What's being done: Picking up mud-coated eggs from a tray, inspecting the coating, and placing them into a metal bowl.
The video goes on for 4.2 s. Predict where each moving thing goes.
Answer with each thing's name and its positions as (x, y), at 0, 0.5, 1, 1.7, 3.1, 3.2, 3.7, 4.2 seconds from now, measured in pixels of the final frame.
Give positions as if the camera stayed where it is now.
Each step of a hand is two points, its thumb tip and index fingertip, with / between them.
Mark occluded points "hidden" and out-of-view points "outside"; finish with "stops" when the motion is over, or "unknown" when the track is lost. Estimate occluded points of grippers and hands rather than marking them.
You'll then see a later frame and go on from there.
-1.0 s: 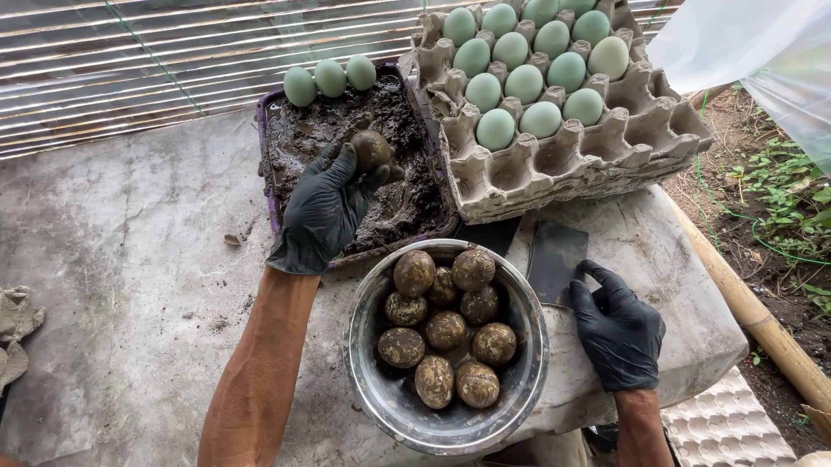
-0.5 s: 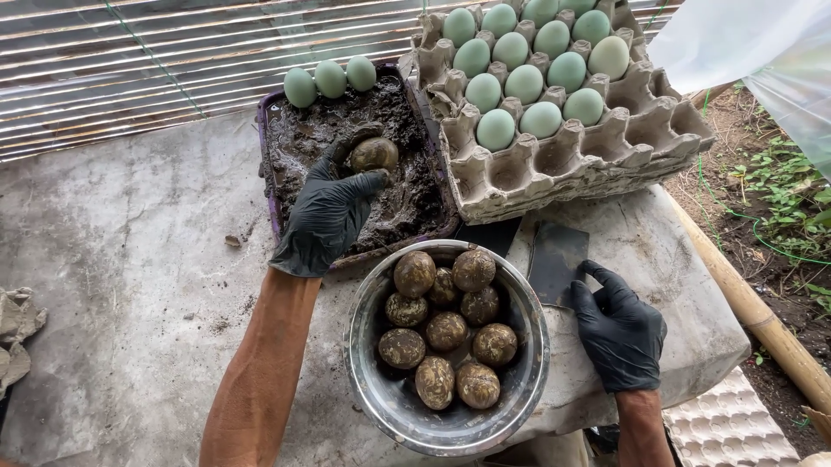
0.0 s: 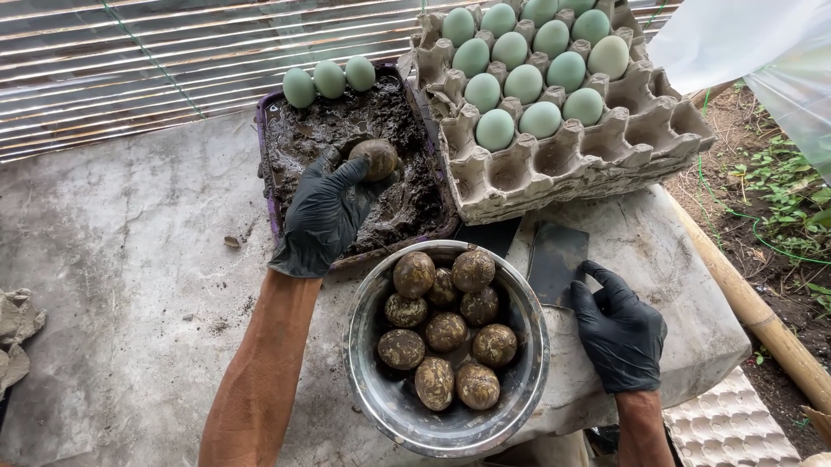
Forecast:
mud-coated egg: (374, 160) (359, 154) (361, 151) (370, 151) (385, 167) (389, 170) (394, 166) (379, 160)
left hand: (369, 157)/(371, 134) (373, 163)/(357, 131) (371, 161)/(358, 130) (378, 167)/(373, 131) (364, 150)/(387, 163) (365, 154)/(384, 146) (399, 185)/(392, 137) (392, 172)/(384, 134)
right hand: (579, 284)/(589, 264) (580, 285)/(588, 264) (580, 283)/(586, 264) (580, 283)/(586, 264) (632, 253)/(644, 236) stops

